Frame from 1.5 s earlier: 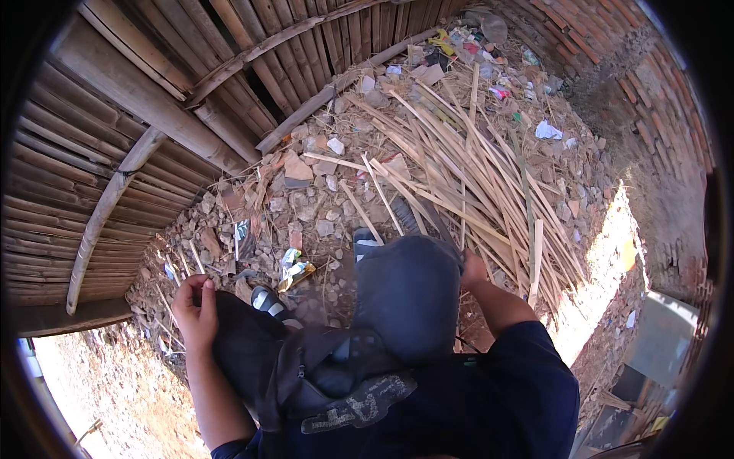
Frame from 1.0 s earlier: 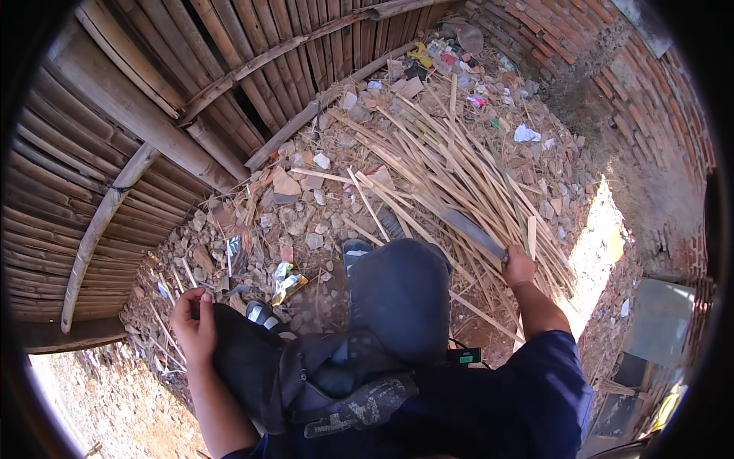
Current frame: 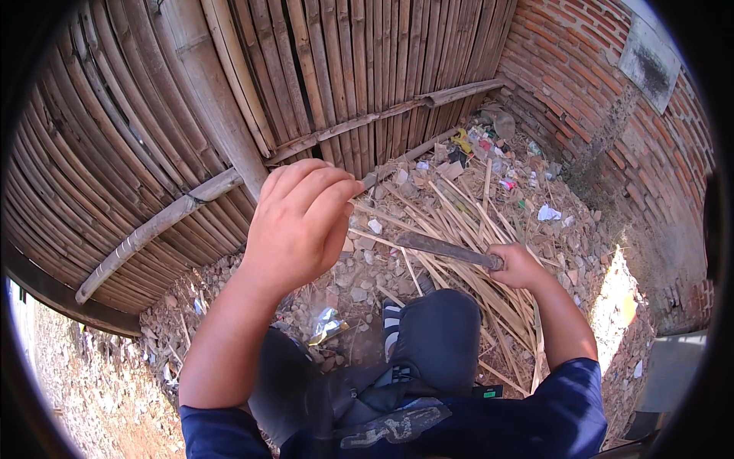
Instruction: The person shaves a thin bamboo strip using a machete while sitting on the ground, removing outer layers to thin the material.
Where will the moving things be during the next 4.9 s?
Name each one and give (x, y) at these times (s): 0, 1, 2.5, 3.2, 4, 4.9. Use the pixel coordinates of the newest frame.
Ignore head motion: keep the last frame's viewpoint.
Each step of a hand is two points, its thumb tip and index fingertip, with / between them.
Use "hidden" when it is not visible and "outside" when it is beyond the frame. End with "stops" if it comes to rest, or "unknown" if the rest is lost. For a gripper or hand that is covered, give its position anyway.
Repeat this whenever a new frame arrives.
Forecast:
machete: (452, 251) (306, 207) (370, 137) (314, 203) (359, 162) (380, 150)
long thin bamboo strip: hidden (369, 150) (380, 177) (352, 190) (349, 197) (346, 198)
left hand: (346, 203)/(349, 185) (271, 265)/(261, 275) (301, 264)/(286, 271) (284, 269)/(274, 285) stops
right hand: (492, 273)/(489, 263) (359, 231)/(361, 214) (351, 210)/(354, 203) (359, 235)/(364, 220) (379, 212)/(386, 199) (382, 214)/(387, 205)

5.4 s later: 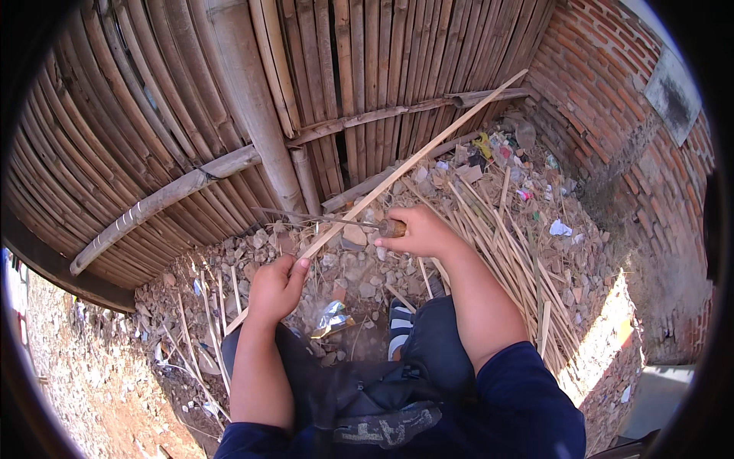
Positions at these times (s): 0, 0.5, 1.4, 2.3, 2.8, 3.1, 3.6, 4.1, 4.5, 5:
machete: (336, 220) (328, 204) (327, 201) (317, 222) (349, 178) (376, 149) (323, 206) (346, 178) (423, 134) (332, 200)
right hand: (380, 246)/(393, 229) (384, 231)/(389, 212) (380, 232)/(381, 212) (381, 238)/(382, 223) (396, 215)/(402, 196) (403, 200)/(411, 192) (379, 228)/(382, 210) (392, 216)/(397, 199) (425, 189)/(435, 180) (389, 225)/(388, 206)

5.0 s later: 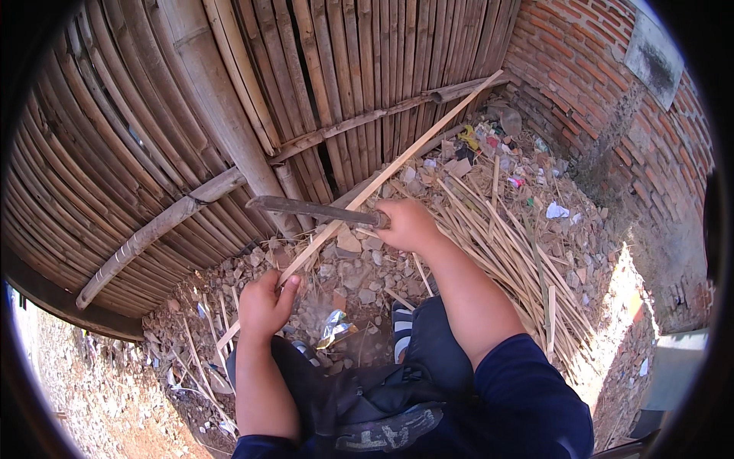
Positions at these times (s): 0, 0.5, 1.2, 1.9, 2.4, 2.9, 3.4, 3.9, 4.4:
machete: (320, 211) (331, 192) (318, 202) (317, 209) (344, 173) (363, 158) (386, 173) (362, 162) (322, 207)
long thin bamboo strip: (360, 199) (361, 202) (361, 196) (362, 196) (366, 194) (347, 215) (342, 220) (342, 219) (350, 205)
right hand: (378, 230)/(376, 211) (383, 221)/(386, 205) (377, 228)/(378, 210) (379, 225)/(377, 206) (387, 212)/(394, 197) (395, 207)/(401, 192) (392, 209)/(398, 199) (391, 211)/(396, 199) (375, 227)/(379, 215)

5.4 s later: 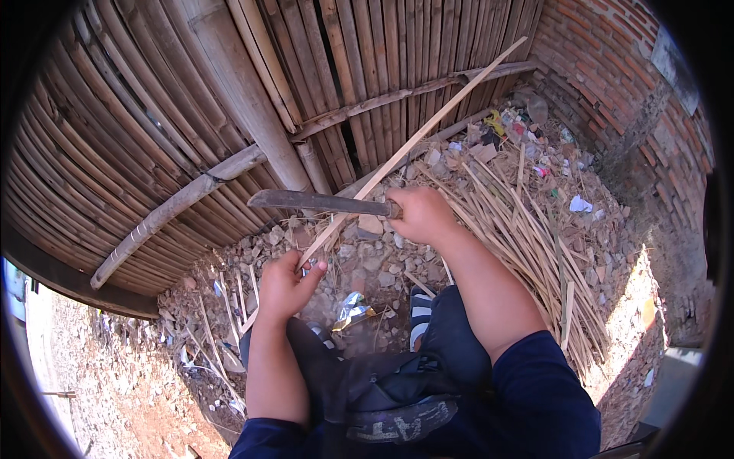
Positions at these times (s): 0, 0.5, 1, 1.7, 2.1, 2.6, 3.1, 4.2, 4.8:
machete: (327, 203) (330, 191) (374, 145) (364, 156) (359, 161) (336, 196) (374, 143) (416, 118) (344, 160)
long thin bamboo strip: (377, 178) (385, 177) (384, 180) (383, 182) (381, 183) (387, 190) (382, 178) (393, 190) (369, 202)
right hand: (391, 219)/(389, 202) (391, 217)/(391, 201) (411, 194)/(417, 175) (406, 200)/(409, 185) (406, 201)/(408, 183) (394, 215)/(393, 195) (408, 193)/(414, 178) (408, 184)/(410, 176) (387, 204)/(392, 184)

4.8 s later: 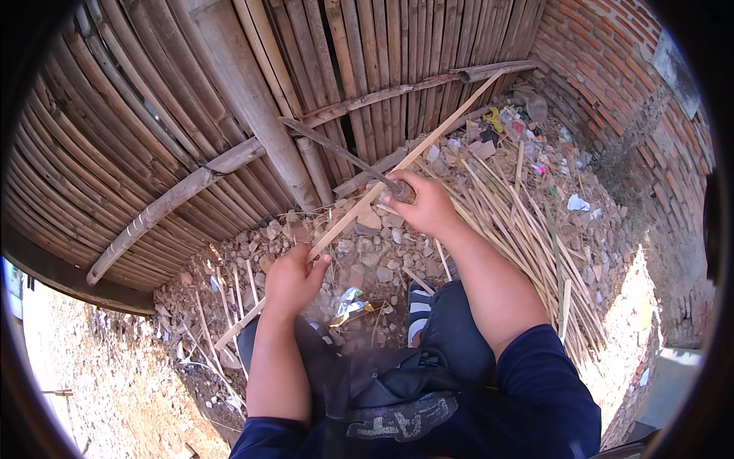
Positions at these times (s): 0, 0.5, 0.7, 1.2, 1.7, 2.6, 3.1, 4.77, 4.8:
machete: (344, 154) (357, 153) (345, 167) (346, 167) (349, 167) (348, 168) (349, 163) (354, 173) (357, 173)
long thin bamboo strip: (369, 197) (367, 196) (358, 183) (358, 181) (359, 181) (358, 179) (356, 180) (357, 190) (357, 190)
left hand: (327, 257)/(309, 266) (318, 249)/(306, 253) (310, 244)/(299, 247) (308, 241)/(298, 244) (307, 241)/(298, 244) (304, 241)/(296, 244) (305, 242)/(297, 245) stops

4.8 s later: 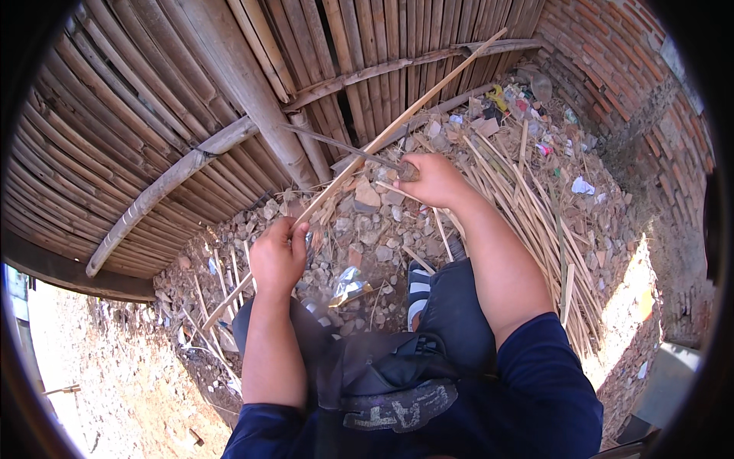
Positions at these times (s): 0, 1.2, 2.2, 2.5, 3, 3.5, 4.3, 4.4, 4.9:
machete: (352, 149) (355, 129) (364, 112) (342, 142) (365, 112) (322, 177) (374, 108) (390, 100) (345, 139)
long thin bamboo strip: (352, 166) (355, 158) (372, 154) (373, 153) (366, 151) (371, 158) (366, 148) (368, 148) (372, 152)
left hand: (303, 225)/(293, 226) (302, 226)/(291, 232) (307, 230)/(295, 244) stops
right hand: (396, 186)/(399, 163) (401, 173)/(406, 157) (405, 163)/(409, 149) (396, 184)/(398, 170) (406, 165)/(410, 150) (386, 196)/(386, 177) (412, 160)/(418, 144) (414, 157)/(421, 141) (398, 177)/(402, 161)

